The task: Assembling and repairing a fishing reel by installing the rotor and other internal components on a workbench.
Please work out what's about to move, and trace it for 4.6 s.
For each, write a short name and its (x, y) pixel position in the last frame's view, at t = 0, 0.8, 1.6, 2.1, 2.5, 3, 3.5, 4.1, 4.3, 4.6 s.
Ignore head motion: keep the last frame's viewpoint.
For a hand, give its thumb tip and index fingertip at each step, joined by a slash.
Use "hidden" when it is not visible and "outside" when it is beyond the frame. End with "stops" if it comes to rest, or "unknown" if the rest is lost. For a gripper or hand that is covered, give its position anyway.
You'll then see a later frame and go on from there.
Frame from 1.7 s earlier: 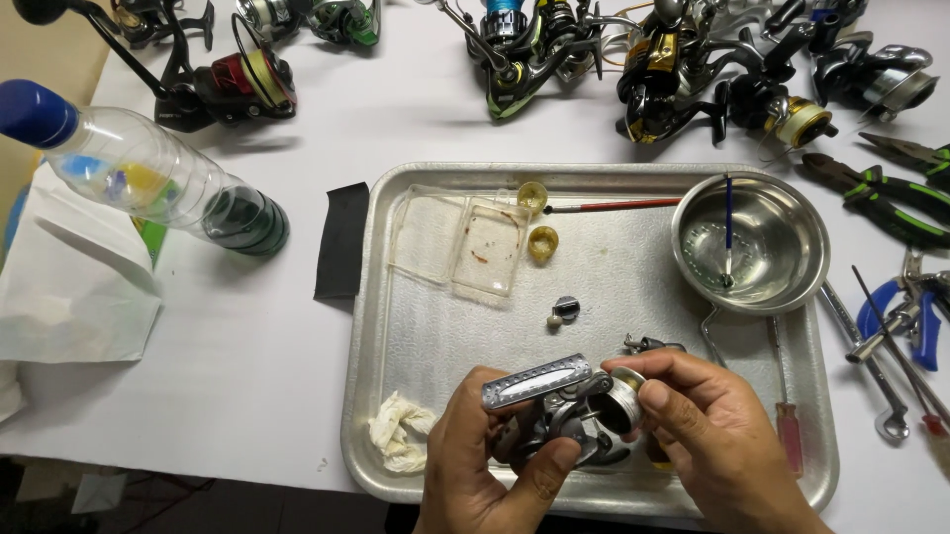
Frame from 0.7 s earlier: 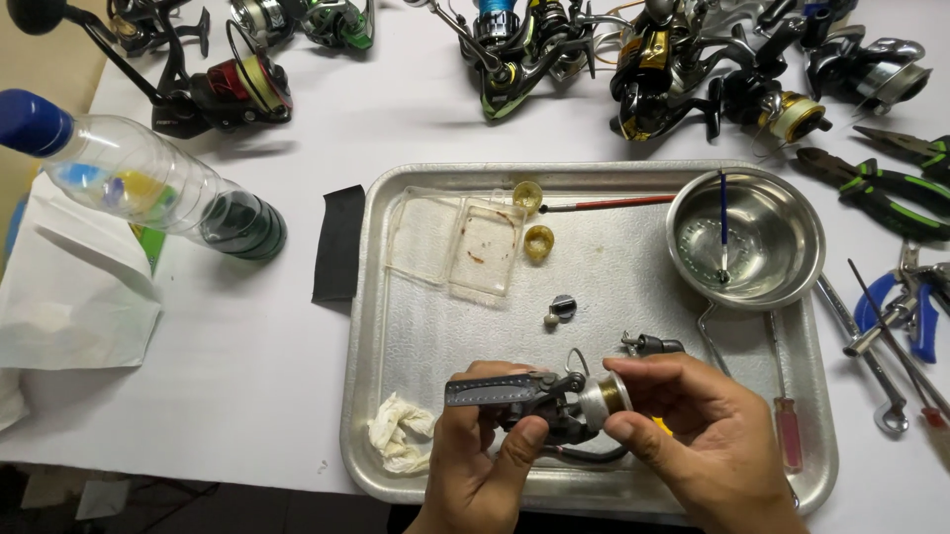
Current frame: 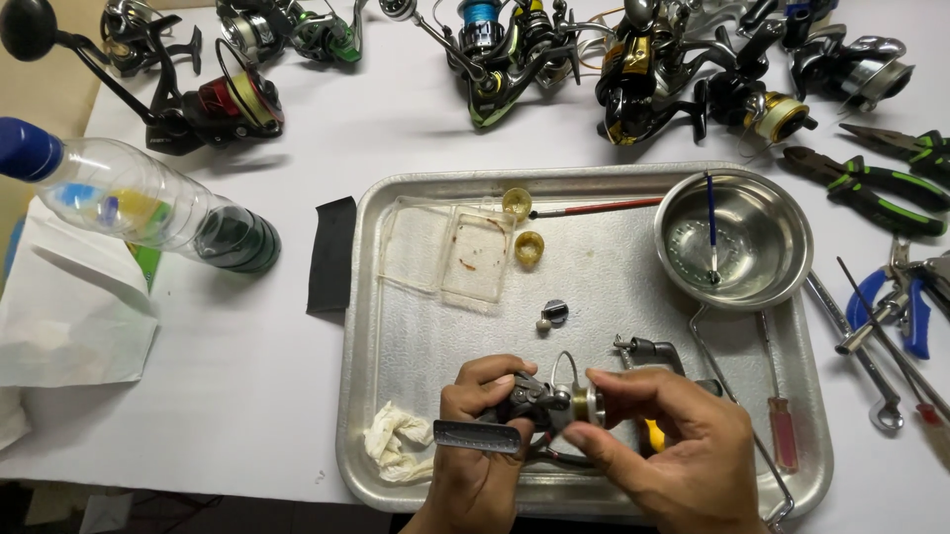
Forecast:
small grey spinning reel body: (527, 405) (514, 402) (417, 373) (484, 385) (506, 385) (526, 391) (531, 391) stops
silver and gold reel spool: (583, 403) (544, 419) (430, 384) (505, 390) (541, 390) (564, 398) (568, 398) stops
round black and silver drag knob: (555, 311) (555, 311) (555, 311) (572, 336) (591, 362) (594, 391) (597, 392) (603, 393) stops
left hand: (520, 422)/(508, 393) (505, 417)/(519, 380) (402, 383)/(421, 350) (461, 370)/(477, 354) (512, 389)/(512, 360) (543, 401)/(537, 362) (549, 398)/(541, 363) stops
right hand: (568, 430)/(591, 379) (510, 456)/(561, 409) (681, 340)/(678, 321) (578, 311)/(577, 322) (604, 366)/(594, 355) (608, 392)/(599, 382) (620, 395)/(605, 389) (619, 399)/(612, 387) (620, 403)/(618, 394) (621, 402)/(621, 394)

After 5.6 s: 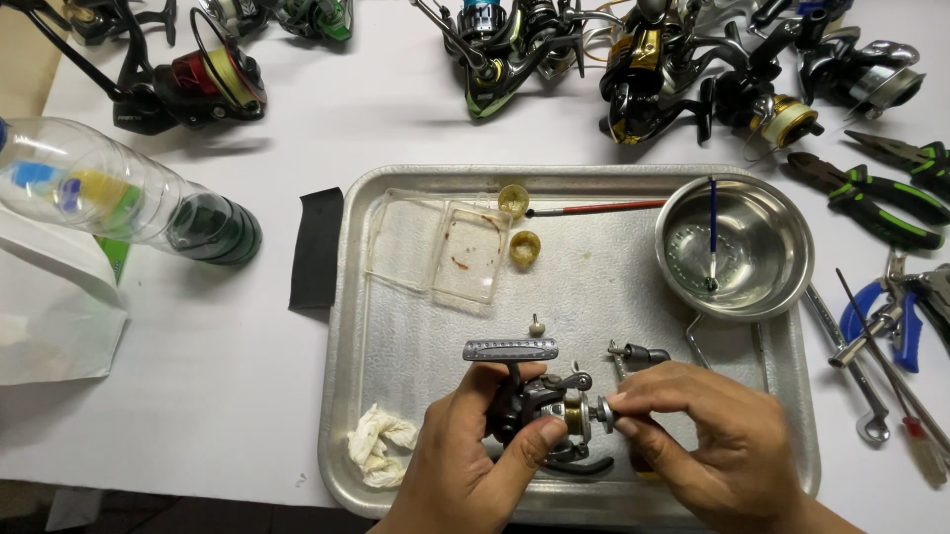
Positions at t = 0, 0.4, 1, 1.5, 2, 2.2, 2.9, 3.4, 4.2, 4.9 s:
small grey spinning reel body: (531, 406) (530, 407) (537, 410) (542, 416) (532, 387) (548, 358) (552, 330) (542, 295) (528, 294) (525, 296)
silver and gold reel spool: (574, 417) (574, 417) (581, 424) (584, 428) (573, 407) (596, 374) (594, 354) (582, 313) (566, 313) (565, 314)
round black and silver drag knob: (606, 414) (605, 414) (611, 422) (608, 430) (600, 413) (623, 374) (615, 355) (603, 317) (589, 320) (588, 323)
left hand: (553, 425)/(544, 372) (553, 424)/(542, 371) (558, 428)/(548, 380) (564, 432)/(556, 392) (548, 409)/(545, 361) (569, 386)/(538, 359) (576, 346)/(563, 314) (566, 293)/(567, 272) (547, 298)/(546, 271) (545, 294)/(543, 278)
right hand: (617, 423)/(616, 407) (626, 426)/(617, 410) (621, 450)/(626, 428) (609, 450)/(618, 423) (617, 432)/(610, 395) (639, 370)/(647, 395) (618, 365)/(642, 358) (607, 331)/(610, 305) (593, 340)/(595, 308) (597, 336)/(594, 319)

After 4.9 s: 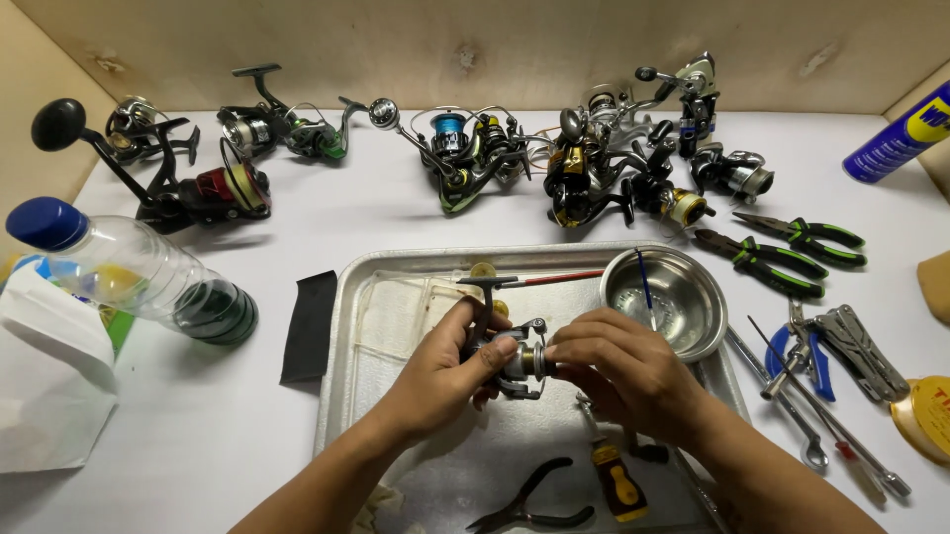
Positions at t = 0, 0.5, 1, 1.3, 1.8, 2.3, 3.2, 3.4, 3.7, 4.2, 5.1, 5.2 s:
small grey spinning reel body: (494, 347) (496, 352) (499, 352) (489, 347) (493, 347) (497, 341) (498, 342) (501, 342) (499, 340) (498, 320) stops
silver and gold reel spool: (528, 360) (532, 359) (534, 364) (522, 356) (529, 355) (534, 350) (534, 352) (538, 352) (532, 353) (534, 328) (524, 334) (527, 337)
round black and silver drag knob: (546, 360) (550, 359) (549, 365) (537, 356) (543, 356) (550, 351) (550, 353) (552, 357) (548, 352) (549, 331) (539, 330) (541, 338)
left hand: (510, 343)/(508, 332) (515, 350)/(510, 329) (521, 363)/(504, 342) (509, 362)/(496, 333) (517, 365)/(506, 333) (521, 354)/(509, 328) (520, 348)/(510, 324) (526, 352)/(508, 333) (516, 342)/(508, 324) (519, 321)/(500, 306) stops
right hand: (554, 370)/(550, 356) (559, 359)/(562, 357) (556, 362)/(567, 370) (546, 360)/(545, 356) (552, 356)/(550, 352) (563, 351)/(556, 346) (556, 360)/(561, 354) (558, 344)/(574, 377) (555, 364)/(553, 341) (557, 334)/(560, 327) (555, 339)/(548, 323) (546, 348)/(550, 329)

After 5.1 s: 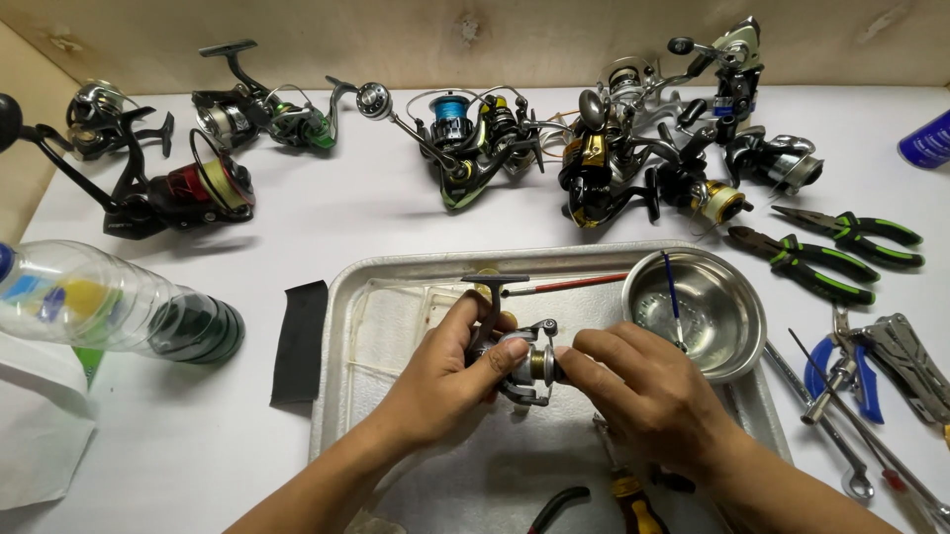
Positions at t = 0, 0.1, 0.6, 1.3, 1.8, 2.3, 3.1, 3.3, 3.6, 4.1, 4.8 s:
small grey spinning reel body: (500, 350) (502, 354) (499, 350) (503, 354) (498, 355) (508, 362) (507, 339) (505, 339) (535, 348) (650, 403) (783, 415)
silver and gold reel spool: (537, 363) (541, 367) (538, 362) (542, 367) (538, 370) (548, 374) (543, 331) (543, 332) (560, 333) (661, 362) (810, 406)
round black and silver drag knob: (555, 363) (557, 371) (555, 363) (558, 369) (554, 370) (564, 373) (556, 328) (557, 327) (568, 326) hidden hidden
reel crank handle: (671, 481) (671, 481) (671, 481) (671, 481) (671, 481) (671, 481) (671, 481) (671, 481) (671, 481) (671, 481) (651, 456)
left hand: (522, 343)/(513, 335) (524, 349)/(513, 336) (516, 346)/(509, 326) (522, 356)/(513, 333) (522, 349)/(515, 339) (529, 366)/(514, 341) (494, 343)/(486, 321) (493, 338)/(486, 309) (539, 379)/(514, 363) (631, 430)/(631, 386) (622, 419)/(627, 423)
right hand: (574, 374)/(565, 355) (562, 383)/(567, 360) (562, 382)/(563, 356) (568, 375)/(568, 359) (573, 379)/(561, 370) (573, 383)/(577, 377) (615, 356)/(609, 348) (612, 389)/(611, 372) (629, 420)/(623, 392) (686, 429)/(652, 398) (937, 482)/(903, 500)

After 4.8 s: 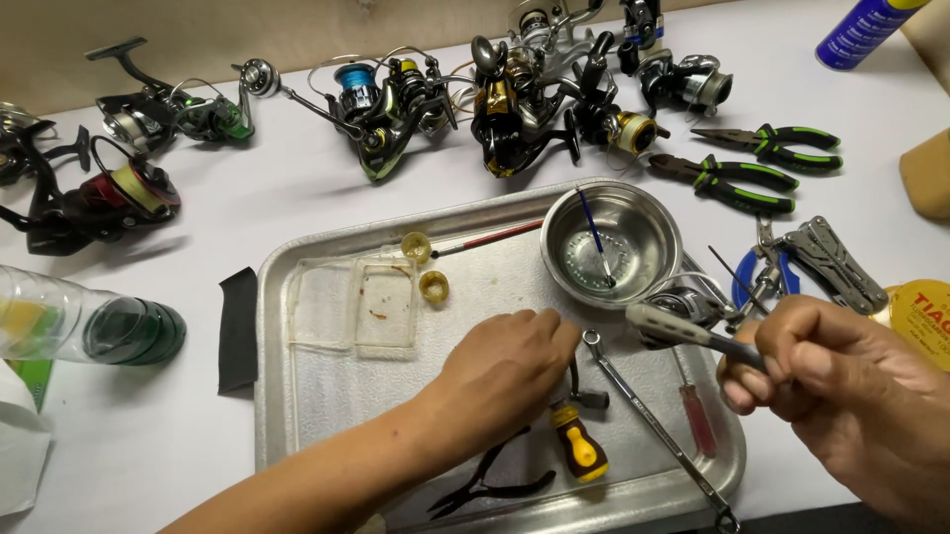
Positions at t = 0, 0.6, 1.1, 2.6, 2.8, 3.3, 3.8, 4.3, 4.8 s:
small grey spinning reel body: (675, 320) (547, 412) (493, 358) (485, 375) (483, 374) (482, 376) (485, 360) (471, 355) (472, 350)
silver and gold reel spool: (698, 307) (517, 392) (510, 316) (496, 330) (495, 327) (491, 328) (493, 320) (476, 333) (483, 319)
round black and silver drag knob: hidden (507, 388) (514, 303) (503, 316) (502, 314) (497, 318) (496, 311) (477, 326) (486, 310)
reel crank handle: (576, 383) (407, 331) (365, 379) (399, 428) (399, 431) (402, 432) (401, 408) (397, 378) (388, 377)
left hand: (548, 353)/(554, 356) (398, 347)/(393, 326) (404, 385)/(387, 372) (424, 405)/(419, 415) (424, 406)/(418, 417) (425, 405)/(422, 408) (415, 403)/(424, 392) (436, 374)/(424, 369) (412, 383)/(425, 320)
right hand: (801, 355)/(783, 379) (621, 416)/(617, 418) (560, 393)/(569, 389) (539, 438)/(545, 433) (538, 438)/(544, 432) (533, 444)/(537, 437) (515, 455)/(520, 443) (478, 459)/(478, 458) (489, 466)/(497, 446)

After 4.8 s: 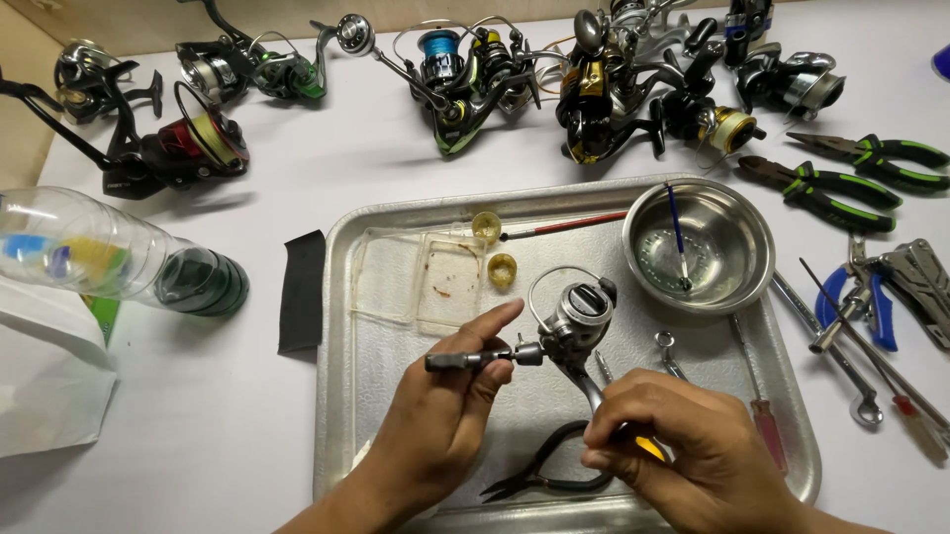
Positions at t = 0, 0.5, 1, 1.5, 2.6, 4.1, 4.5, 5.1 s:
small grey spinning reel body: (568, 340) (574, 358) (565, 355) (486, 334) (463, 352) (495, 333) (500, 334) (508, 343)
silver and gold reel spool: (583, 309) (586, 331) (574, 332) (472, 308) (443, 316) (493, 301) (498, 301) (505, 310)
round black and silver drag knob: (588, 300) (589, 323) (575, 325) (463, 299) (436, 304) (488, 291) (492, 289) (502, 299)
reel crank handle: (479, 357) (502, 374) (487, 373) (417, 350) (393, 342) (425, 325) (433, 326) (436, 338)
small silver handle screw cap: (521, 340) (521, 340) hidden hidden (534, 363) (532, 335) (540, 338) (546, 347)
left hand: (502, 367)/(516, 303) (526, 382)/(513, 366) (519, 374)/(532, 358) (481, 366)/(473, 296) (461, 355)/(482, 327) (513, 338)/(488, 307) (514, 337)/(499, 309) (522, 348)/(497, 321)
right hand: (582, 461)/(592, 442) (579, 474)/(586, 482) (570, 474)/(569, 484) (484, 440)/(480, 426) (535, 385)/(539, 365) (532, 352)/(545, 333) (541, 357)/(547, 326) (546, 364)/(555, 348)

